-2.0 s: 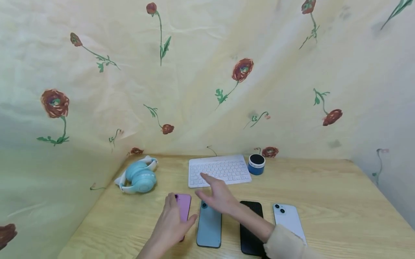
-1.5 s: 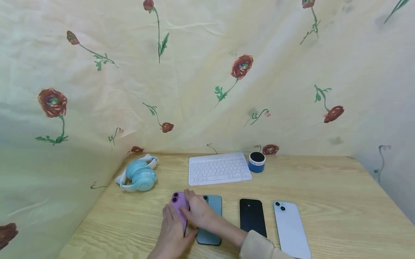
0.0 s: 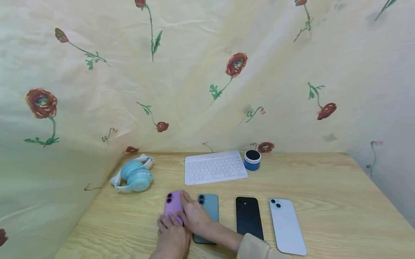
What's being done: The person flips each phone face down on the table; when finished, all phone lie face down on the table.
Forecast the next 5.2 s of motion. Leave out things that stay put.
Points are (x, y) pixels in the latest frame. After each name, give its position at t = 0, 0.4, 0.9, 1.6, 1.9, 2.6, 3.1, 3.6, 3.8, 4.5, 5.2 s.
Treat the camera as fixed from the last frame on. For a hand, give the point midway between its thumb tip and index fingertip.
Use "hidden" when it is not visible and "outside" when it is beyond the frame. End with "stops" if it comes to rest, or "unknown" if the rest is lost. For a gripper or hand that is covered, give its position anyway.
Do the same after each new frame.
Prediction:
teal smartphone: (207, 218) (207, 218) (207, 218) (207, 218) (207, 218) (207, 216) (204, 208) (207, 204) (206, 207) (205, 215) (205, 215)
left hand: (184, 221) (180, 222) (175, 225) (186, 223) (215, 228) (218, 228) (218, 223) (211, 211) (210, 211) (211, 222) (250, 231)
right hand: (185, 203) (184, 198) (181, 205) (189, 205) (213, 201) (214, 204) (216, 198) (215, 195) (215, 198) (213, 208) (247, 200)

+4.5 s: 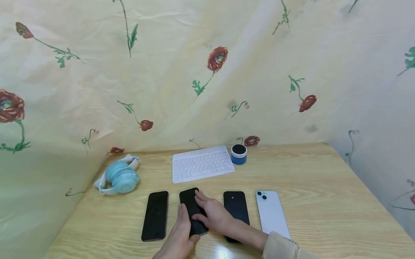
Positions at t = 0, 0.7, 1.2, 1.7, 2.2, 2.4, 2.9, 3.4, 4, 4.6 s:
black smartphone: (237, 216) (237, 216) (237, 217) (237, 216) (237, 215) (237, 214) (235, 205) (235, 198) (231, 204) (230, 207)
left hand: (198, 219) (237, 224) (248, 224) (248, 224) (253, 225) (253, 224) (250, 214) (242, 209) (236, 214) (246, 217)
right hand: (201, 205) (234, 194) (237, 195) (240, 199) (242, 203) (242, 202) (245, 187) (242, 188) (237, 197) (241, 196)

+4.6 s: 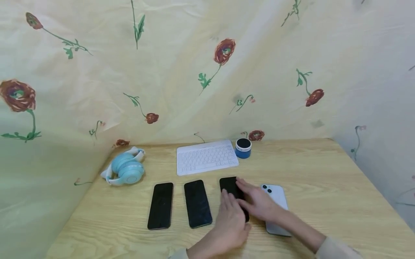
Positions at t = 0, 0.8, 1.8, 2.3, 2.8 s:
pale blue-white smartphone: (277, 209) (276, 207) (272, 195) (279, 201) (276, 201)
left hand: (250, 209) (293, 220) (293, 206) (284, 208) (282, 210)
right hand: (245, 189) (277, 190) (283, 173) (280, 179) (279, 182)

